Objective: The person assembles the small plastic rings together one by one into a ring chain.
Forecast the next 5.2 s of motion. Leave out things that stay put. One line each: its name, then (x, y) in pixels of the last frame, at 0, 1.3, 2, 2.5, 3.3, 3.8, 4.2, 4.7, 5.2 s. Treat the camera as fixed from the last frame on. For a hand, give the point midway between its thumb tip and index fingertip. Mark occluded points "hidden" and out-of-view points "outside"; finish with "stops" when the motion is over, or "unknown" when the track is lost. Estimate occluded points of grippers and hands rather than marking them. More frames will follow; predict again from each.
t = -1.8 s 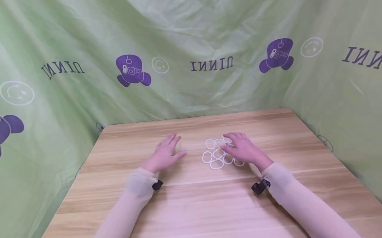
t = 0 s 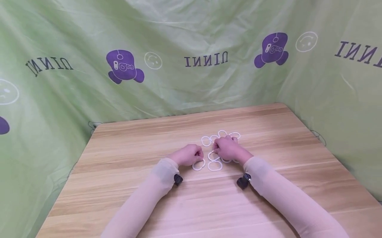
white plastic ring: (199, 165) (194, 153) (199, 155) (200, 154) (199, 152) (199, 154) (200, 155) stops
white plastic ring: (214, 156) (202, 157) (201, 156) (200, 147) (196, 145) (196, 145) (197, 146) (198, 147) (200, 148)
white plastic ring: (226, 159) (226, 159) (226, 159) (226, 159) (226, 159) (226, 159) (227, 160) (223, 156) (214, 150)
left hand: (202, 160) (191, 150) (194, 154) (196, 154) (191, 146) (191, 145) (192, 147) (193, 147) (195, 150)
right hand: (215, 153) (203, 152) (204, 151) (204, 146) (220, 137) (225, 153) (227, 156) (224, 150) (215, 144)

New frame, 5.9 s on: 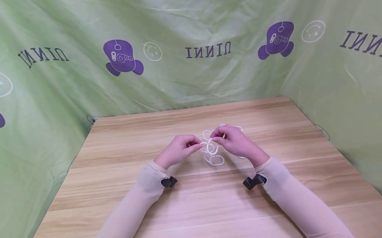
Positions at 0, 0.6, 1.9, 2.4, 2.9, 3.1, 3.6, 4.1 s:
white plastic ring: (208, 157) (209, 157) (202, 153) (198, 147) (199, 148) (194, 150) (193, 150) (191, 154)
white plastic ring: (207, 147) (207, 147) (204, 144) (198, 140) (197, 140) (197, 141) (197, 141) (194, 146)
white plastic ring: (213, 147) (213, 147) (205, 137) (200, 132) (199, 132) (200, 133) (200, 134) (197, 139)
white plastic ring: (217, 160) (217, 160) (217, 160) (217, 160) (217, 160) (215, 160) (217, 160) (207, 151)
left hand: (202, 148) (202, 147) (199, 140) (193, 135) (192, 136) (193, 136) (193, 137) (191, 140)
right hand: (213, 140) (213, 141) (212, 136) (217, 150) (219, 158) (219, 158) (219, 156) (210, 146)

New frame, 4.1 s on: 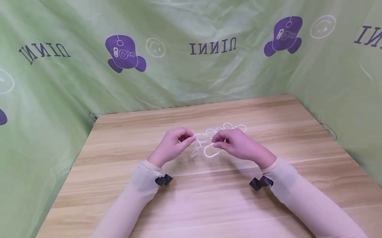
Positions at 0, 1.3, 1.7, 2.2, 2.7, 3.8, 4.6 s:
white plastic ring: (202, 138) (208, 153) (209, 155) (206, 154) (198, 152) (199, 154) (200, 155)
white plastic ring: (211, 150) (211, 150) (209, 146) (206, 145) (202, 144) (203, 147) (204, 147)
white plastic ring: hidden hidden hidden hidden (247, 152) (239, 151) (227, 158)
left hand: (195, 139) (203, 154) (201, 151) (201, 150) (194, 144) (196, 147) (198, 148)
right hand: (214, 145) (210, 145) (209, 140) (209, 142) (235, 135) (241, 148) (226, 151)

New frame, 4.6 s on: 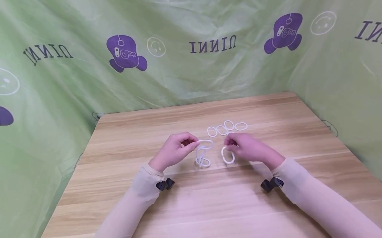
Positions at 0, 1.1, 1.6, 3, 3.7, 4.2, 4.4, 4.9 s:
white plastic ring: (205, 144) (208, 151) (205, 152) hidden hidden hidden hidden hidden
white plastic ring: (228, 155) (209, 144) (207, 141) (206, 146) (206, 147) (208, 151) stops
white plastic ring: hidden hidden hidden (235, 141) (224, 143) (217, 151) (215, 155) (216, 154)
left hand: (199, 145) (204, 151) (202, 148) (200, 147) (200, 146) (203, 150) stops
right hand: (227, 148) (212, 139) (212, 136) (239, 139) (226, 137) (217, 145) stops

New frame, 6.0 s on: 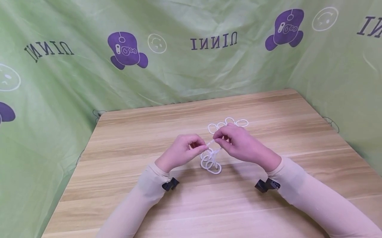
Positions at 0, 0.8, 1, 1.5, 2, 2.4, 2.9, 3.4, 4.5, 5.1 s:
white plastic ring: (213, 145) (211, 140) (209, 139) (207, 139) (207, 141) (207, 141) (208, 144) (210, 148) (211, 149) hidden
white plastic ring: (242, 123) (242, 123) (242, 123) (242, 123) (240, 122) (241, 124) (228, 131) (219, 145) (219, 149) (211, 140)
left hand: (207, 149) (203, 144) (202, 142) (200, 142) (200, 143) (201, 143) (203, 144) (207, 147) (209, 150) (207, 148)
right hand: (216, 141) (221, 130) (228, 122) (242, 116) (247, 121) (247, 122) (233, 127) (223, 141) (221, 144) (217, 137)

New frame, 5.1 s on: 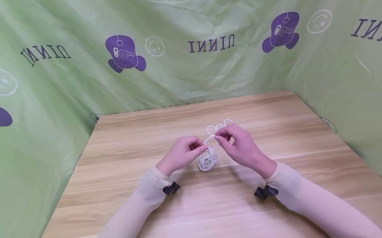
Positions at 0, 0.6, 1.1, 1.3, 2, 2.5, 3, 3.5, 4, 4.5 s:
white plastic ring: (211, 143) (206, 139) (208, 143) (209, 144) (211, 147) (210, 147) (209, 147) (211, 148) (212, 151) hidden
white plastic ring: (228, 123) (228, 123) (228, 123) (228, 124) (231, 128) (232, 132) (224, 137) (218, 150) (216, 152) (212, 143)
left hand: (206, 150) (201, 143) (202, 145) (203, 146) (205, 147) unknown
right hand: (217, 139) (219, 132) (232, 117) (232, 119) (234, 123) (235, 128) (224, 132) (218, 144) (216, 146) (215, 139)

